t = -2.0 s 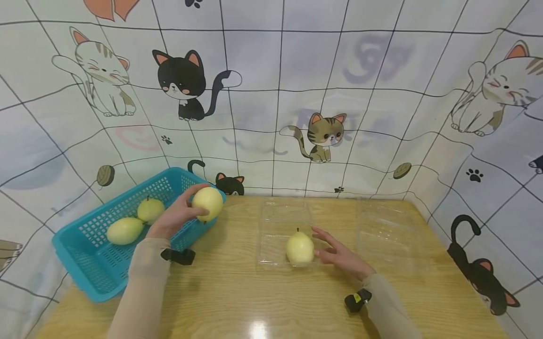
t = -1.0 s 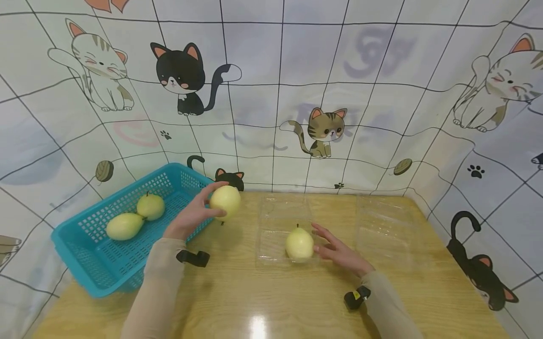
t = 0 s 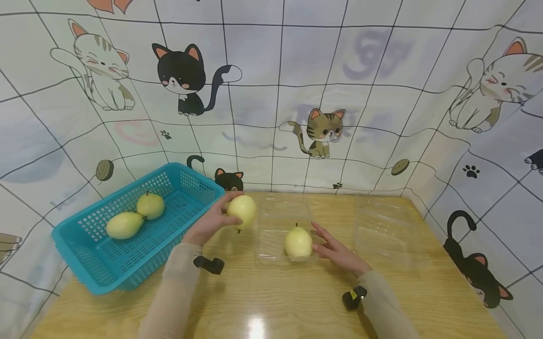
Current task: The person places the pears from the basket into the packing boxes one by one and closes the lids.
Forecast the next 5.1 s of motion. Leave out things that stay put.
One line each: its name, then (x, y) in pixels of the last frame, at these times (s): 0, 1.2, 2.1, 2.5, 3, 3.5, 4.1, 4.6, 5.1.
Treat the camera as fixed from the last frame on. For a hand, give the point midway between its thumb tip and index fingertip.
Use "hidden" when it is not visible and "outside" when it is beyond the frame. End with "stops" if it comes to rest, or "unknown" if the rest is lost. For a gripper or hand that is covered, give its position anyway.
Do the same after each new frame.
yellow pear: (243, 211) (260, 220) (270, 226) (267, 227) (276, 230) (275, 238) stops
left hand: (246, 206) (265, 216) (276, 221) (273, 221) (283, 226) (282, 235) (280, 234) (277, 230) (267, 220)

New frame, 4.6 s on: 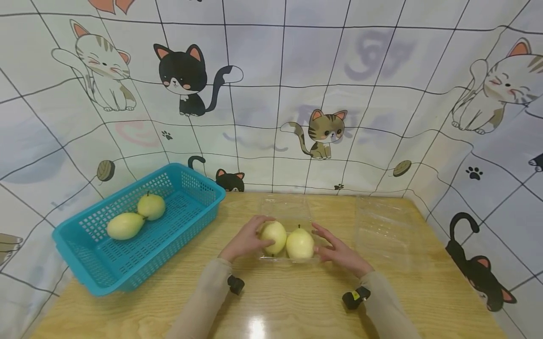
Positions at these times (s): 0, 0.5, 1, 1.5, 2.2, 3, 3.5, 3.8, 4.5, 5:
left hand: (278, 231) (268, 221) (266, 215) (263, 211) (261, 211) (262, 205) (262, 205) stops
right hand: (317, 236) (317, 236) (317, 236) (318, 236) (323, 229) (319, 210) (316, 205) (316, 204) (317, 202) (320, 202)

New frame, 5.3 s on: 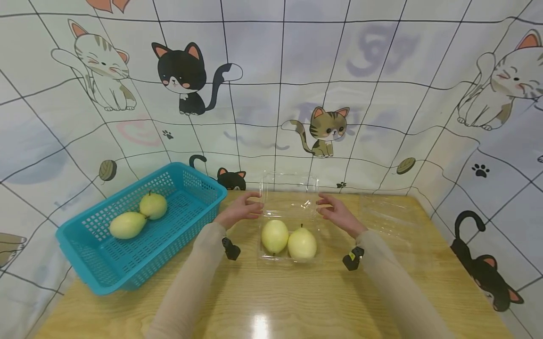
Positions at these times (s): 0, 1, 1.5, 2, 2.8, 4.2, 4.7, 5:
clear plastic clamshell box: (288, 221) (288, 224) (288, 226) (288, 229) (288, 232) (289, 238) stops
left hand: (265, 201) (265, 206) (265, 207) (263, 211) (259, 215) (258, 224) stops
right hand: (322, 201) (322, 204) (322, 204) (323, 209) (325, 220) (329, 226) (326, 233) (326, 235)

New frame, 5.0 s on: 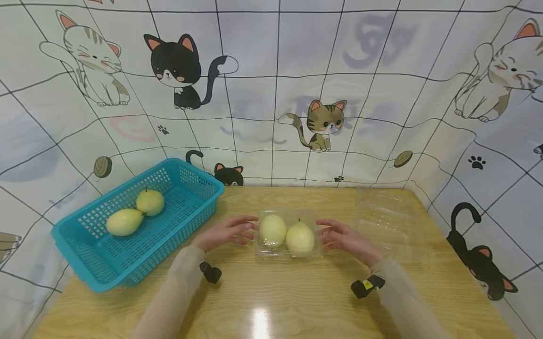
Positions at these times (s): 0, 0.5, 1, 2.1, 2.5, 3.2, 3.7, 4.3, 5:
left hand: (257, 223) (261, 230) (262, 233) stops

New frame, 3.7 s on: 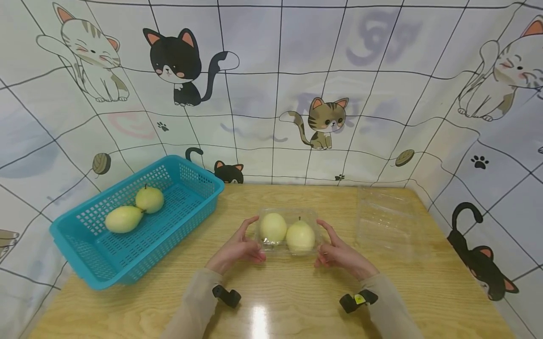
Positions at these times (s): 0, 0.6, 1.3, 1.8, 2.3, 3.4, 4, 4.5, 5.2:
yellow pear: (273, 229) (273, 229) (273, 229) (274, 229) (275, 225) (274, 211) (274, 200) (274, 194) (275, 189)
clear plastic clamshell box: (287, 232) (287, 231) (287, 232) (287, 232) (286, 229) (285, 215) (284, 204) (284, 197) (285, 192)
yellow pear: (300, 237) (300, 237) (300, 237) (298, 237) (296, 234) (294, 221) (292, 209) (292, 202) (293, 196)
left hand: (262, 232) (263, 232) (265, 230) (277, 233) (278, 228) (278, 213) (277, 201) (278, 193) (278, 187)
right hand: (322, 234) (322, 233) (318, 233) (304, 232) (303, 229) (301, 214) (299, 202) (299, 194) (298, 188)

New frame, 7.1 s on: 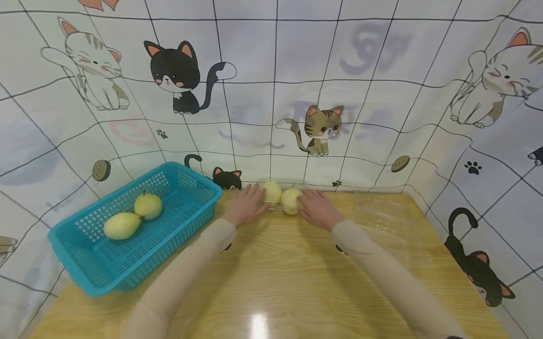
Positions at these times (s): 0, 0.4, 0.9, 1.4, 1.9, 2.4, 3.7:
left hand: (271, 197) (266, 207) (266, 219) (260, 227) (252, 226) (245, 217) (223, 204)
right hand: (301, 205) (307, 215) (312, 224) (331, 224) (351, 225) (373, 228) (416, 234)

